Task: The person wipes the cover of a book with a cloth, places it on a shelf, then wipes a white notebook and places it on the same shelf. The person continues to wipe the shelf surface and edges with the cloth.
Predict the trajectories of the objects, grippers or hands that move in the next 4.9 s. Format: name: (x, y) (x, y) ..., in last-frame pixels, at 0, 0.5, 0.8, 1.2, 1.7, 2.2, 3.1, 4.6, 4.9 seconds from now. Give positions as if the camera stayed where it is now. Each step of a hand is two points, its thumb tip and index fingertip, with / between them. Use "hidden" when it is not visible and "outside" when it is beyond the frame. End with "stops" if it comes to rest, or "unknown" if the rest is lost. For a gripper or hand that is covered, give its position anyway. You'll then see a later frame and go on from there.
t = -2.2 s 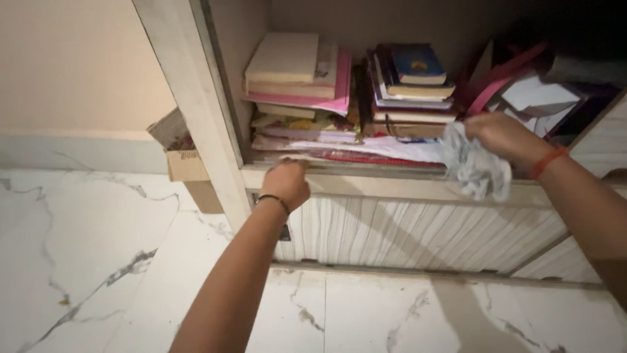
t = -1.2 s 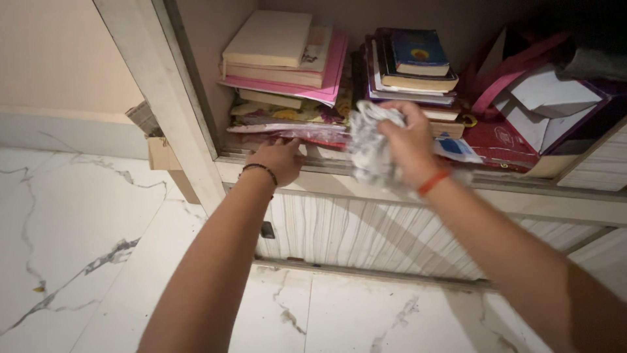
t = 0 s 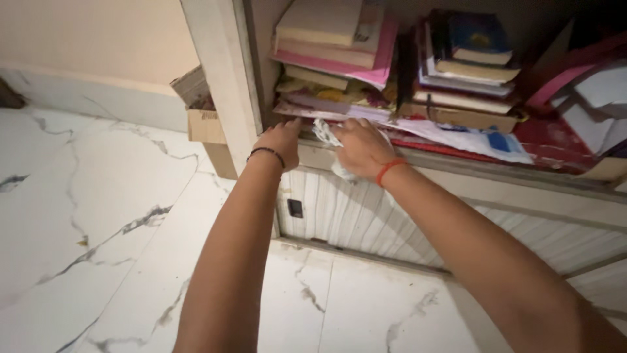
light grey cleaning cloth: (338, 147) (560, 163) (507, 137) (220, 228) (567, 154) (393, 139) (372, 194) (484, 167) (573, 117)
left hand: (288, 151)/(296, 121) (277, 134)/(280, 121) (278, 135)/(281, 115) (232, 125)/(231, 111) (307, 132)/(304, 118) (374, 125)/(377, 117) (393, 122)/(393, 129) (466, 150)/(462, 114) (396, 153)/(391, 125)
right hand: (343, 148)/(334, 132) (542, 128)/(545, 123) (437, 109)/(427, 102) (255, 248)/(240, 250) (559, 122)/(562, 122) (417, 107)/(409, 102) (410, 158)/(403, 97) (502, 159)/(502, 135) (611, 93)/(626, 62)

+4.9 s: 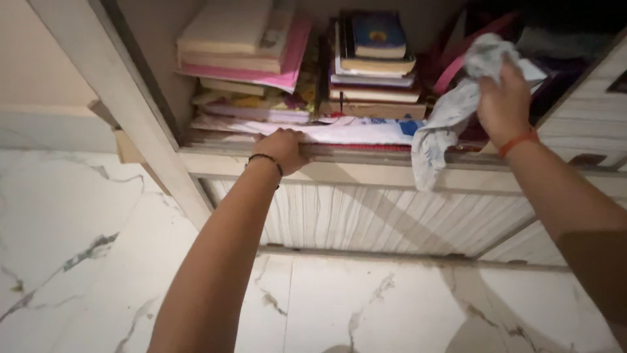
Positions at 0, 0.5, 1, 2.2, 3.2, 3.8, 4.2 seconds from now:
light grey cleaning cloth: (456, 106) (435, 151) (496, 162) (397, 129) (278, 135) (213, 140) (313, 178)
left hand: (310, 155)/(303, 129) (308, 171)/(300, 149) (305, 169)/(296, 154) (308, 168)/(298, 150) (167, 198)/(165, 184) (154, 203)/(149, 184) (163, 220)/(156, 203)
right hand: (479, 83)/(487, 54) (447, 131)/(439, 117) (477, 137)/(470, 145) (352, 144)/(347, 130) (288, 103)/(284, 106) (187, 146)/(197, 140) (304, 137)/(310, 136)

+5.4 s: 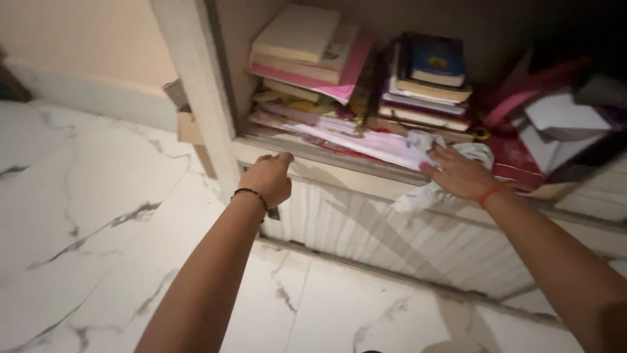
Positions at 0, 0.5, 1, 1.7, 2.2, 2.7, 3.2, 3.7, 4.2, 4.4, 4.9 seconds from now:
light grey cleaning cloth: (441, 172) (471, 179) (357, 130) (458, 112) (359, 139) (497, 165) (503, 108) (480, 77) (479, 105) (488, 114) (573, 128)
left hand: (279, 178)/(288, 159) (295, 165)/(308, 133) (299, 164)/(314, 140) (297, 159)/(315, 140) (291, 158)/(311, 139) (372, 140)/(375, 128) (365, 146)/(378, 118) (361, 155)/(373, 124) (364, 150)/(373, 123) (369, 146)/(375, 124) (352, 143)/(345, 138)
right hand: (421, 170)/(427, 151) (486, 158)/(490, 153) (340, 143)/(334, 119) (472, 98)/(477, 94) (362, 146)/(355, 137) (513, 139)/(516, 141) (512, 93)/(506, 98) (467, 84)/(467, 81) (474, 124)/(474, 120) (482, 139)/(479, 135) (589, 118)/(581, 122)

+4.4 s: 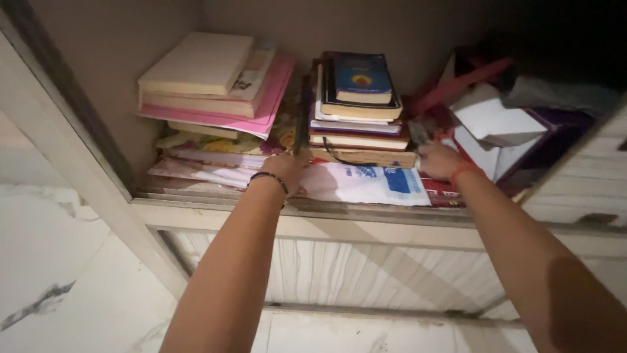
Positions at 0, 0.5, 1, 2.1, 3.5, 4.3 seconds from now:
light grey cleaning cloth: (423, 137) (505, 147) (398, 192) (289, 199) (210, 244) (379, 162)
left hand: (304, 191)/(307, 165) (279, 194)/(273, 188) (261, 210)/(261, 189) (154, 236)/(172, 197) (160, 240)/(184, 189) outside/(9, 229)
right hand: (423, 163)/(419, 158) (517, 136)/(511, 140) (415, 211)/(416, 207) (298, 232)/(299, 201) (223, 220)/(216, 221) (389, 152)/(379, 144)

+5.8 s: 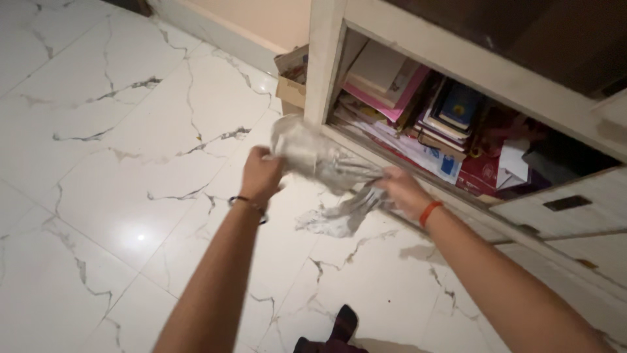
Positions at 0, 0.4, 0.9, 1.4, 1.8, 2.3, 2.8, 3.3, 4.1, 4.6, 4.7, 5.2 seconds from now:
light grey cleaning cloth: (328, 176) (340, 161) (404, 148) (425, 137) (417, 165) (377, 127) (343, 130) (440, 177) (388, 147) (347, 119) (344, 120) (352, 126)
left hand: (291, 158)/(281, 150) (338, 181)/(335, 164) (411, 163)/(409, 148) (366, 155)/(360, 150) (368, 163)/(363, 150) (346, 161)/(344, 156) (337, 161)/(334, 154) (345, 164)/(342, 160) (338, 151)/(341, 133) stops
right hand: (371, 183)/(372, 178) (362, 149)/(350, 140) (417, 135)/(408, 135) (425, 137)/(423, 128) (410, 158)/(410, 156) (381, 126)/(374, 121) (345, 138)/(346, 132) (425, 169)/(425, 154) (393, 156)/(387, 150) (345, 126)/(342, 125) (344, 125)/(341, 125) (360, 132)/(350, 129)

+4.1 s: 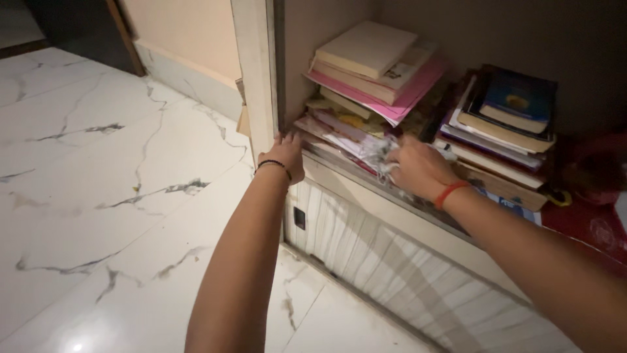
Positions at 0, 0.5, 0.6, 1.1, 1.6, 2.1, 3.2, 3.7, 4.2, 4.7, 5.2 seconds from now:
light grey cleaning cloth: (382, 155) (309, 117) (305, 119) (318, 128) (519, 197) (420, 155) (461, 179) (543, 204) (609, 254) (583, 227) (616, 281)
left hand: (290, 166)/(298, 137) (286, 157)/(304, 141) (286, 154)/(304, 138) (283, 158)/(304, 132) (305, 157)/(314, 135) (384, 186)/(398, 166) (383, 197)/(394, 179) (381, 196)/(397, 176) (383, 193)/(401, 177) (384, 195)/(406, 177) (379, 199)/(399, 176)
right hand: (395, 170)/(382, 162) (306, 127)/(303, 128) (306, 127)/(302, 129) (334, 138)/(317, 134) (496, 163)/(492, 154) (438, 168)/(428, 155) (478, 187)/(465, 179) (547, 235)/(543, 224) (619, 216)/(624, 222) (532, 237)/(512, 213) (570, 254)/(573, 262)

